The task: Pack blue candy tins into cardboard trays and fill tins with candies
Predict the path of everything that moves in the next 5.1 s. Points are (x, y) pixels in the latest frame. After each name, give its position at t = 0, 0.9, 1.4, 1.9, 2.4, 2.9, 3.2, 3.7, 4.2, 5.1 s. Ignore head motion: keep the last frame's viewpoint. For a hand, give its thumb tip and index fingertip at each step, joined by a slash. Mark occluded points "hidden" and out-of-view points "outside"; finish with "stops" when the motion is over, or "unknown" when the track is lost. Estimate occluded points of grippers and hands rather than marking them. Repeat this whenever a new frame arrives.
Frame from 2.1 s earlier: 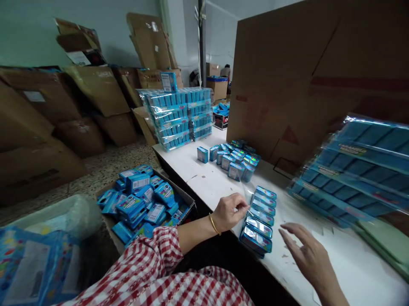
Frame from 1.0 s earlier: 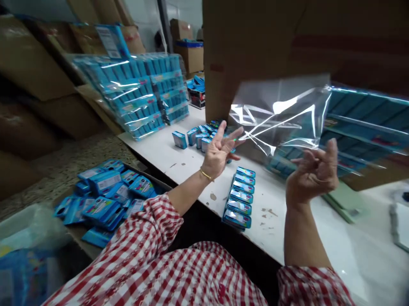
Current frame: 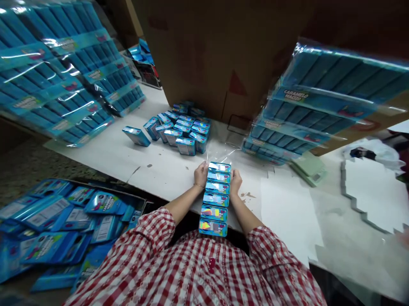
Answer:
tray filled with blue candy tins: (216, 199) (213, 208) (212, 212) (213, 209) (213, 208) (211, 214) (211, 213) (210, 211) (211, 214) (210, 191)
clear plastic sleeve: (224, 148) (221, 168) (219, 166) (220, 170) (219, 175) (212, 174) (212, 177) (213, 185) (212, 211) (209, 196)
left hand: (207, 164)/(208, 162) (207, 170)/(208, 171) (206, 170)/(207, 174) (201, 185)/(200, 187) (202, 183)/(199, 183) (202, 189)/(200, 192) (202, 187)/(198, 191) (200, 194)/(197, 196) (191, 244)/(186, 247) (190, 204)/(188, 206)
right hand: (231, 169)/(227, 173) (232, 176)/(227, 177) (231, 179)/(229, 180) (228, 196)/(227, 192) (228, 190)/(227, 193) (228, 200)/(227, 201) (227, 197)/(227, 198) (226, 199)/(226, 205) (226, 252)/(227, 257) (195, 225)/(189, 214)

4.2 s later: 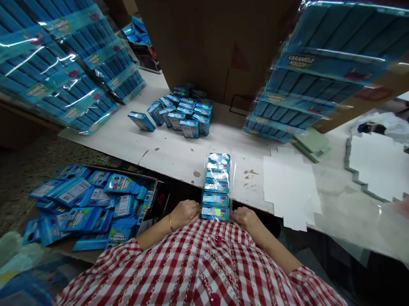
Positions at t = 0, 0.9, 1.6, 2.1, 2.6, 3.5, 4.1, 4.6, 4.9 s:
tray filled with blue candy tins: (217, 186) (217, 161) (217, 159) (215, 160) (221, 156) (275, 139) (273, 146) stops
clear plastic sleeve: (218, 181) (217, 162) (217, 160) (215, 160) (221, 156) (275, 139) (273, 146) stops
white and blue foldable cardboard tray: (291, 187) (291, 187) (291, 187) (291, 187) (291, 187) (291, 187) (301, 192) (254, 238) (209, 182)
left hand: (200, 212)/(196, 216) (197, 181)/(196, 183) (196, 182)/(195, 183) (202, 181)/(202, 181) (197, 159)/(190, 155) (253, 123)/(252, 119) (251, 174)/(253, 172) (203, 184)/(199, 172) (187, 198)/(186, 182)
right hand: (231, 218)/(233, 223) (203, 197)/(197, 189) (203, 197)/(198, 188) (227, 131)/(230, 131) (244, 134)/(247, 139) (307, 133)/(304, 137) (296, 221)/(284, 208) (281, 272)/(278, 236) (199, 208)/(195, 193)

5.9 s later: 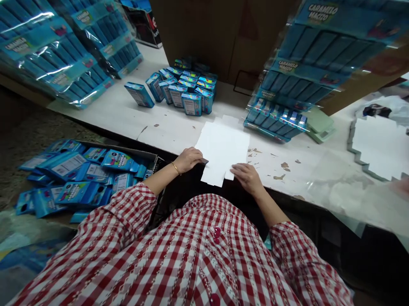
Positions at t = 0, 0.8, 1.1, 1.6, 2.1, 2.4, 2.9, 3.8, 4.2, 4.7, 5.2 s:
white and blue foldable cardboard tray: (223, 149) (227, 143) (227, 142) (227, 139) (226, 137) (224, 138) (223, 136) (223, 138) (224, 138) (232, 141) (223, 158)
left hand: (202, 161)/(202, 161) (222, 161)/(220, 165) (222, 162)/(220, 165) (227, 155)/(226, 160) (217, 140)/(222, 135) (200, 141)/(198, 131) (217, 160)/(217, 154) (217, 159)/(215, 161) (217, 162)/(218, 164) (220, 157)/(225, 155) (212, 138)/(203, 127)
right hand: (235, 173)/(231, 171) (231, 164)/(229, 167) (226, 183)/(222, 169) (230, 161)/(225, 152) (229, 159)/(223, 157) (227, 159)/(222, 157) (226, 156)/(223, 152) (231, 166)/(233, 153) (240, 159)/(236, 154) (226, 162)/(223, 159) (204, 184)/(208, 184)

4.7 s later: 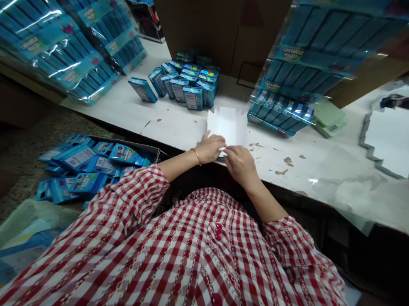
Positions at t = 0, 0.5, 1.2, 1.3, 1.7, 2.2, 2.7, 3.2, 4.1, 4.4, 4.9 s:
white and blue foldable cardboard tray: (227, 131) (223, 151) (213, 162) (214, 161) (218, 164) (216, 169) (215, 169) (213, 171) (228, 141) (229, 142) (224, 153)
left hand: (220, 151)/(226, 149) (212, 132)/(204, 122) (203, 144)/(205, 139) (203, 144)/(206, 138) (207, 143)/(214, 138) (219, 143)/(219, 144) (216, 145)/(215, 139) (218, 137)/(214, 144) (219, 158)/(224, 145) (218, 155)/(221, 145) (223, 168)/(220, 170)
right hand: (225, 155)/(222, 153) (204, 177)/(208, 178) (278, 132)/(279, 133) (275, 132)/(278, 131) (232, 139)/(235, 142) (232, 146)/(229, 146) (227, 147)/(233, 136) (222, 143)/(223, 147) (250, 149)/(253, 149) (230, 161)/(232, 148) (236, 161)/(237, 164)

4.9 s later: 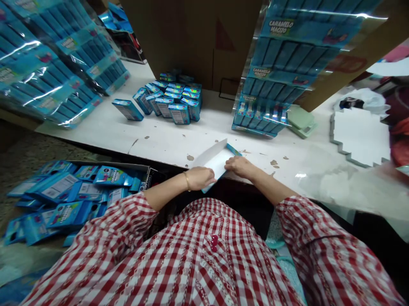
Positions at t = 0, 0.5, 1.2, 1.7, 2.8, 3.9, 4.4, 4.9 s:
white and blue foldable cardboard tray: (215, 163) (227, 154) (226, 159) (222, 161) (198, 141) stops
bunch of three blue candy tins: (184, 111) (184, 111) (184, 111) (184, 111) (188, 108) (194, 107) (192, 110) (191, 113)
left hand: (215, 179)/(213, 180) (221, 157)/(218, 155) (219, 169)/(212, 166) (208, 155)/(209, 155) (184, 118)/(175, 109) (200, 119)/(186, 100) (196, 122)/(188, 106) unknown
right hand: (227, 169)/(228, 172) (231, 167)/(229, 156) (227, 170)/(232, 169) (233, 153)/(231, 151) (197, 113)/(190, 94) (193, 99)/(195, 99) (194, 96)/(197, 97) (196, 101)/(194, 100)

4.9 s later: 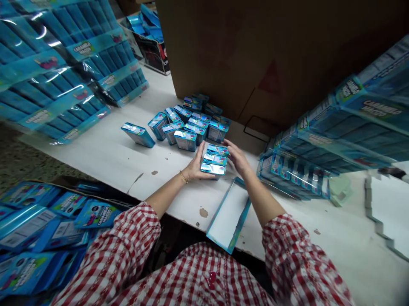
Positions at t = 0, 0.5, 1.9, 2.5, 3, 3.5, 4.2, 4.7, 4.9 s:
white and blue foldable cardboard tray: (230, 214) (230, 214) (230, 214) (230, 214) (230, 214) (230, 214) (230, 214) (241, 226) (244, 227)
bunch of three blue candy tins: (215, 160) (249, 203) (250, 196) stops
pair of blue candy tins: (219, 128) (219, 128) (216, 130) (240, 247) (235, 233) (235, 221) (237, 223) (237, 223) (243, 226)
blue candy tin: (138, 135) (138, 135) (138, 135) (138, 135) (138, 135) (141, 134) (208, 258) (219, 250) (229, 260)
right hand: (224, 149)/(220, 140) (270, 205)/(268, 183) (213, 133)/(220, 115) (240, 262)/(253, 218) (232, 238)/(243, 211) (232, 234)/(233, 212) (238, 239)/(238, 215) (242, 234)/(235, 214) (260, 246)/(262, 223)

